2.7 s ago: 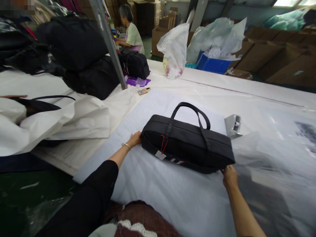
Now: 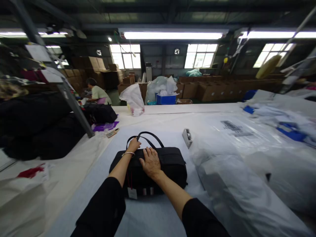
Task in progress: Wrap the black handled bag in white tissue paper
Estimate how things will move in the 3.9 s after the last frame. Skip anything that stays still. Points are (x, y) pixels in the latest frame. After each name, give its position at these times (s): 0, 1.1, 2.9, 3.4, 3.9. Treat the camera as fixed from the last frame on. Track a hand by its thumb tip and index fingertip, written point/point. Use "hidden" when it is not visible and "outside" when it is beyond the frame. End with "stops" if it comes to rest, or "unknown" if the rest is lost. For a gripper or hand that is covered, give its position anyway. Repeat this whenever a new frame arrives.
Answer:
right hand: (142, 159)/(145, 149) (157, 167)/(158, 170) unknown

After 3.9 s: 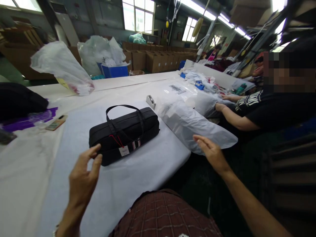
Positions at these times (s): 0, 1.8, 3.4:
left hand: (98, 158)/(96, 147) (123, 162)/(123, 160) (101, 193)/(94, 189)

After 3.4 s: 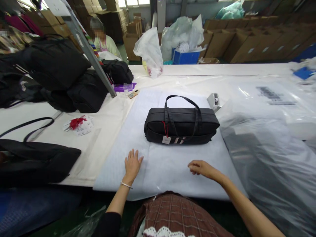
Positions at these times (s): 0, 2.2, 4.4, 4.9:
black handled bag: (181, 126) (176, 121) hidden hidden
white tissue paper sheet: (170, 153) (170, 153) (170, 153) (163, 118)
left hand: (141, 156)/(138, 150) (177, 109)/(175, 109) unknown
right hand: (190, 166)/(190, 169) (172, 114)/(172, 117) (158, 92)/(163, 89) (160, 90)/(161, 90)

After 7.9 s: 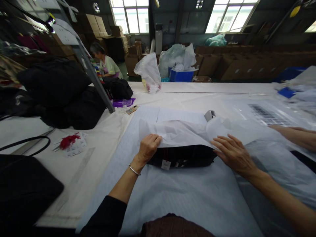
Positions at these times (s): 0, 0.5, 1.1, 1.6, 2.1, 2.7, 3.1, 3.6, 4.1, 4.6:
white tissue paper sheet: (184, 134) (191, 148) (191, 148) (194, 150) (186, 154) (182, 154) (186, 148) (190, 145) (190, 149) (190, 149)
left hand: (158, 139)/(161, 138) (157, 157)/(159, 156) (160, 156)/(161, 158) (158, 159)/(161, 158) (170, 140)/(171, 132) (171, 142)/(171, 132) (172, 141)/(171, 131) (169, 150)/(167, 137) (144, 225)/(138, 215) (151, 235)/(152, 229)
right hand: (217, 147)/(212, 142) (240, 162)/(226, 159) (218, 169)/(216, 169) (163, 153)/(159, 140) (176, 135)/(173, 137) (222, 142)/(220, 147) (174, 139)/(174, 128) (167, 152)/(168, 137) stops

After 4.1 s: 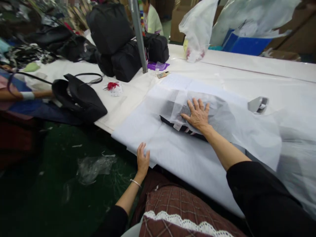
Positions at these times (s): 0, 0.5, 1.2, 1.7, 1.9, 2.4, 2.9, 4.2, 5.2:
white tissue paper sheet: (207, 122) (206, 127) (204, 131) (202, 136) (201, 136) (202, 139) (205, 134) (197, 114) (187, 109)
left hand: (148, 150)/(145, 144) (150, 159)/(151, 158) (153, 159)/(151, 156) (152, 164)/(153, 161) (151, 164)/(152, 160) (158, 165)/(157, 166) (163, 138)/(162, 145) (189, 97)/(189, 99) (152, 89)/(151, 92)
right hand: (183, 114)/(188, 102) (183, 115)/(189, 102) (184, 114)/(190, 101) (184, 114)/(190, 101) (184, 114)/(190, 101) (183, 114)/(189, 101) (182, 113)/(187, 101) (185, 104)/(188, 101) (190, 98)/(193, 99)

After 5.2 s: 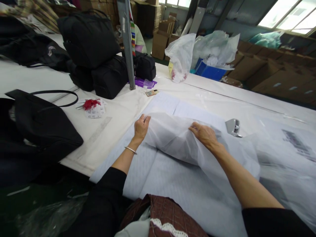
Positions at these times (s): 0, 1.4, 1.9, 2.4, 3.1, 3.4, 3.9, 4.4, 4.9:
white tissue paper sheet: (190, 142) (200, 144) (200, 142) (199, 143) (207, 143) (206, 143) (203, 143) (202, 143) (195, 142)
left hand: (149, 117)/(148, 120) (180, 123)/(183, 123) (178, 122)/(180, 120) (178, 122)/(178, 120) (177, 123)/(178, 122) (178, 124)/(178, 125) (197, 142)/(198, 136) (195, 142)/(196, 130) (191, 139)/(192, 128)
right hand: (190, 128)/(192, 128) (225, 172)/(224, 173) (229, 140)/(228, 143) unknown

